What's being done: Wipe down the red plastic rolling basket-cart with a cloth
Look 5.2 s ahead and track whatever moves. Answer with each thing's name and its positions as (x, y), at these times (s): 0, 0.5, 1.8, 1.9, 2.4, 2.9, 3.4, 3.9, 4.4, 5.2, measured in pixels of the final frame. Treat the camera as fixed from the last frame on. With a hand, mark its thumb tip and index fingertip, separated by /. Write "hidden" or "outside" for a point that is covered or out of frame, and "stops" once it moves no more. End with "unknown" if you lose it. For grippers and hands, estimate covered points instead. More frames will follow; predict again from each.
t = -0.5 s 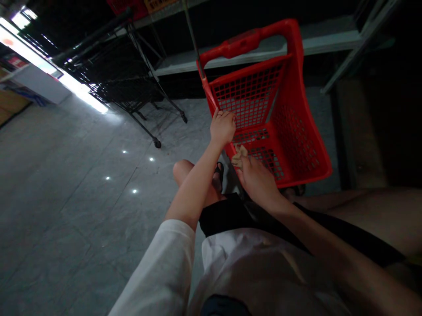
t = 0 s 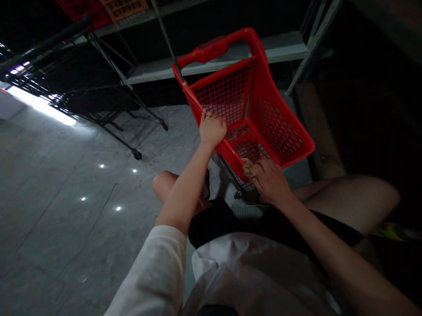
red plastic basket-cart: (243, 110) (236, 109) (228, 114) (228, 116) (232, 119) (234, 118) (231, 116) (229, 111) (228, 109) (230, 106)
tan cloth: (249, 169) (283, 137) (253, 139) (268, 145) (188, 125) (210, 125) (176, 127) (195, 130) (194, 129) (240, 140)
left hand: (224, 118)/(226, 122) (246, 132)/(238, 131) (248, 140)/(250, 124) (263, 144)/(264, 132) (189, 128)/(188, 116) (208, 143)/(212, 130) (182, 136)/(167, 129) (201, 133)/(196, 126) (189, 130)/(185, 124) (243, 145)/(239, 139)
right hand: (250, 174)/(248, 171) (282, 137)/(277, 140) (265, 137)/(268, 146) (268, 140)/(269, 146) (268, 134)/(270, 146) (266, 136)/(267, 148) (263, 136)/(264, 153) (252, 135)/(253, 149) (250, 135)/(253, 145) (249, 133)/(251, 142)

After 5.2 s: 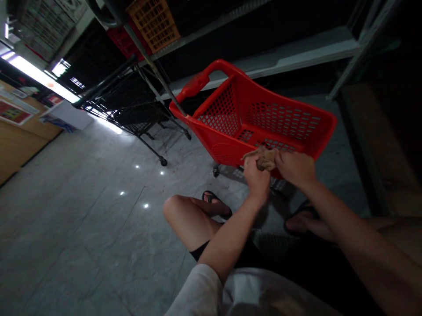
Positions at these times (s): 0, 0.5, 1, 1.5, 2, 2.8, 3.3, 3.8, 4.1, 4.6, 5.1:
red plastic basket-cart: (252, 121) (249, 126) (249, 124) (245, 128) (244, 124) (243, 121) (241, 123) (242, 119) (237, 116) (230, 120) (229, 120)
tan cloth: (263, 158) (227, 146) (278, 160) (297, 153) (261, 155) (285, 154) (270, 159) (266, 164) (246, 173) (278, 159) (243, 171)
left hand: (266, 163)/(262, 157) (228, 148)/(226, 143) (282, 165)/(282, 152) (240, 151)/(241, 148) (241, 149)/(238, 150) (241, 144)/(239, 146) (241, 148)/(238, 148) (246, 155)/(249, 149) (243, 172)/(247, 167) (259, 181)/(248, 171) (224, 179)/(223, 170)
right hand: (274, 152)/(277, 160) (275, 152)/(279, 163) (273, 154)/(273, 141) (292, 155)/(295, 141) (260, 158)/(252, 150) (267, 153)/(262, 149) (280, 162)/(273, 154) (273, 166)/(266, 159) (250, 175)/(246, 168) (287, 156)/(276, 153) (252, 171)/(245, 164)

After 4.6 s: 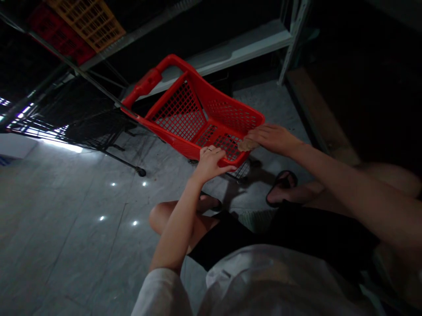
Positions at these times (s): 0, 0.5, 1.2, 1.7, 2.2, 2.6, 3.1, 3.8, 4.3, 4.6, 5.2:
red plastic basket-cart: (196, 116) (196, 116) (206, 108) (219, 96) (218, 96) (213, 95) (210, 93) (262, 100) (279, 98) (274, 97) (254, 103)
tan cloth: (247, 144) (220, 163) (237, 164) (230, 151) (248, 150) (245, 120) (217, 126) (272, 120) (257, 124) (249, 126) (339, 76)
left hand: (236, 169)/(225, 162) (204, 175)/(202, 166) (219, 170)/(212, 173) (220, 154)/(217, 155) (219, 156)/(213, 161) (217, 158)/(210, 162) (206, 146)/(205, 144) (209, 147)/(206, 150) (224, 142)/(221, 146) (222, 142)/(219, 146) (206, 142)/(203, 148)
right hand: (254, 140)/(245, 139) (228, 160)/(221, 156) (250, 161)/(237, 160) (226, 157)/(221, 150) (263, 143)/(245, 148) (248, 112)/(242, 117) (221, 124)/(215, 120) (282, 109)/(273, 114) unknown

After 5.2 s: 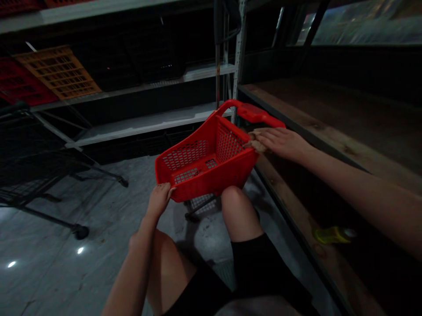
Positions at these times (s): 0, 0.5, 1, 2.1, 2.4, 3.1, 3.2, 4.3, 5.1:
red plastic basket-cart: (212, 154) (208, 155) (205, 154) (208, 140) (205, 142) (209, 141) (208, 141) (213, 140) (197, 146)
tan cloth: (257, 143) (254, 141) (245, 139) (251, 121) (238, 145) (236, 142) (235, 145) (229, 152) (215, 155)
left hand: (173, 187)/(170, 193) (172, 187)/(169, 193) (168, 188)/(165, 196) (223, 139)/(223, 142) (221, 139)/(221, 143) (223, 141)/(223, 145) (224, 140)/(223, 144) (232, 146)/(231, 150) (219, 141)/(218, 145)
right hand: (268, 143)/(256, 139) (244, 160)/(238, 143) (256, 145)/(250, 131) (249, 133)/(252, 121) (228, 154)/(227, 147) (234, 145)/(234, 140) (227, 153)/(224, 147) (231, 154)/(230, 147) (221, 157)/(214, 152)

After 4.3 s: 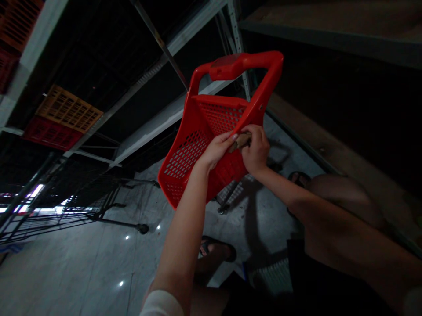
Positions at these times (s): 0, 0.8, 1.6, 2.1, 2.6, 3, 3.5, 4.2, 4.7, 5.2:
red plastic basket-cart: (212, 133) (196, 147) (196, 158) (198, 153) (195, 159) (194, 163) (194, 160) (189, 161) (178, 157) (178, 158)
tan cloth: (241, 140) (224, 148) (230, 149) (222, 162) (225, 149) (221, 174) (228, 160) (228, 157) (216, 198) (214, 165)
left hand: (241, 134)/(243, 136) (221, 131)/(224, 134) (218, 133)/(219, 140) (220, 132)/(218, 143) (218, 133)/(218, 141) (215, 136)/(219, 138) (218, 132)/(218, 124) (207, 205)/(210, 183) (208, 180)/(205, 159) (212, 172)/(208, 155)
right hand: (245, 141)/(241, 132) (233, 149)/(221, 145) (233, 158)/(229, 151) (224, 163)/(220, 159) (223, 159)/(223, 154) (221, 180)/(218, 175) (230, 164)/(226, 149) (233, 162)/(227, 153) (215, 204)/(214, 202) (206, 158)/(207, 146)

